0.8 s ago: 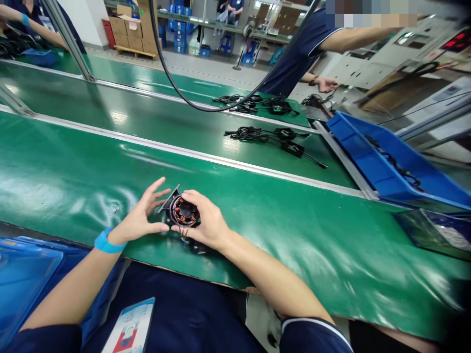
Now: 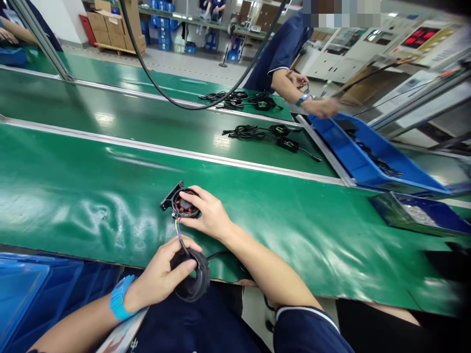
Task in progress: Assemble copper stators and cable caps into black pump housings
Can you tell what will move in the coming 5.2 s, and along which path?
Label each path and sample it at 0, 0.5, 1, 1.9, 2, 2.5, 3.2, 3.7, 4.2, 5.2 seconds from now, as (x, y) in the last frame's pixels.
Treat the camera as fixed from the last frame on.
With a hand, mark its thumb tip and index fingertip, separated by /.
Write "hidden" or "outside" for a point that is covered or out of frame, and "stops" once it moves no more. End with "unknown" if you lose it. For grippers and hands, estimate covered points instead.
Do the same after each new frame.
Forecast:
black pump housing: (177, 201) (174, 197) (183, 198) (182, 219) (184, 221) (183, 232) (175, 234) (183, 230) (187, 230) (214, 214)
copper-wound stator: (187, 204) (183, 204) (188, 198) (184, 219) (186, 220) (183, 228) hidden hidden hidden hidden
black cap with cable: (191, 276) (197, 253) (197, 253) (226, 207) (217, 194) (197, 202) (180, 215) (182, 224) (188, 226) (213, 206)
left hand: (195, 263)/(200, 253) (163, 224)/(158, 203) (195, 209)/(182, 200) (191, 230)/(183, 226) (192, 232)/(182, 227) (189, 244)/(179, 236) (165, 236)/(168, 228) (190, 239)/(198, 189) (190, 239)/(192, 207) (214, 222)/(207, 191)
right hand: (177, 221)/(180, 193) (174, 219)/(178, 196) (197, 244)/(192, 230) (202, 224)/(218, 186) (200, 214)/(211, 174) (191, 219)/(193, 182) (189, 238)/(176, 197) (190, 244)/(169, 206) (183, 245)/(180, 191) (254, 203)/(245, 198)

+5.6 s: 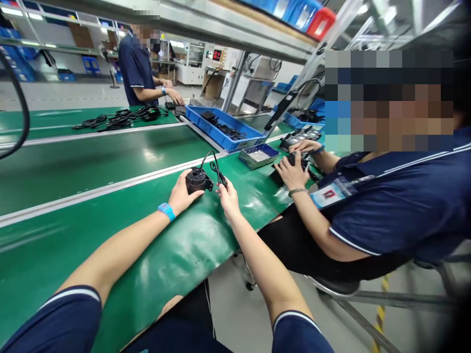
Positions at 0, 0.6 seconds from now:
black pump housing: (199, 184) (219, 174)
black cap with cable: (196, 178) (218, 168)
left hand: (202, 193)/(190, 172) (220, 181)/(215, 159)
right hand: (219, 185)/(221, 178) (235, 180)/(240, 176)

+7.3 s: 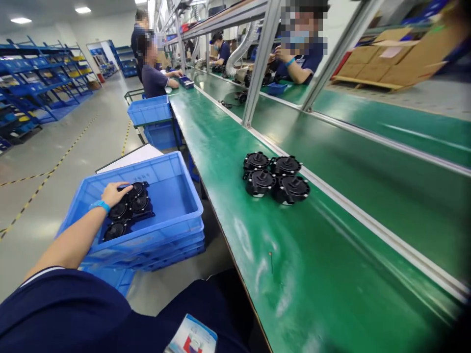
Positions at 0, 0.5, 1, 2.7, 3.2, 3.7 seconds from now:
pair of black pump housings: hidden hidden (172, 166) (319, 190) stops
pair of black pump housings: (131, 208) (131, 208) (131, 208) (131, 208) (138, 208) (151, 178)

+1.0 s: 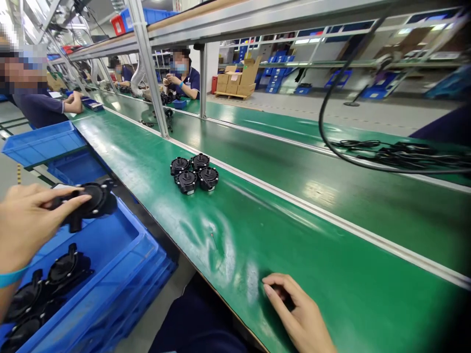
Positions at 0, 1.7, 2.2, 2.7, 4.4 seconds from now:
pair of black pump housings: (88, 201) (221, 172) stops
pair of black pump housings: (50, 280) (50, 280) (64, 272) (69, 225) (211, 194)
black pump housing: (27, 334) (27, 334) (27, 334) (27, 334) (54, 271)
left hand: (82, 196)/(80, 188) (29, 238)/(20, 234) (61, 265)/(63, 254) (66, 223)/(65, 217) (65, 274)/(70, 248)

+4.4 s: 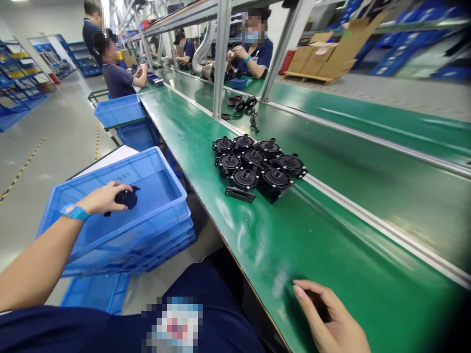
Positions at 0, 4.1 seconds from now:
black pump housing: (125, 199) (207, 156)
right hand: (295, 291)/(295, 287) (264, 301)/(283, 263)

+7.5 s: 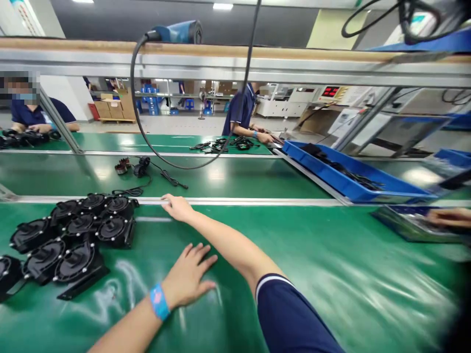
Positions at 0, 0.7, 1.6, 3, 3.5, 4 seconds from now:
two stators with caps and cables: (142, 168) (153, 165) (160, 163) (251, 206) (265, 262) (259, 249)
left hand: (214, 288)/(215, 259) (213, 293)/(217, 257) (212, 291)/(215, 258) (206, 196)/(209, 192) (208, 272)/(207, 262) (212, 267)/(211, 254)
right hand: (162, 205)/(161, 199) (162, 184)/(167, 181) (182, 155)/(186, 149) (327, 218)/(330, 216) (341, 254)/(346, 249) (332, 236)/(333, 212)

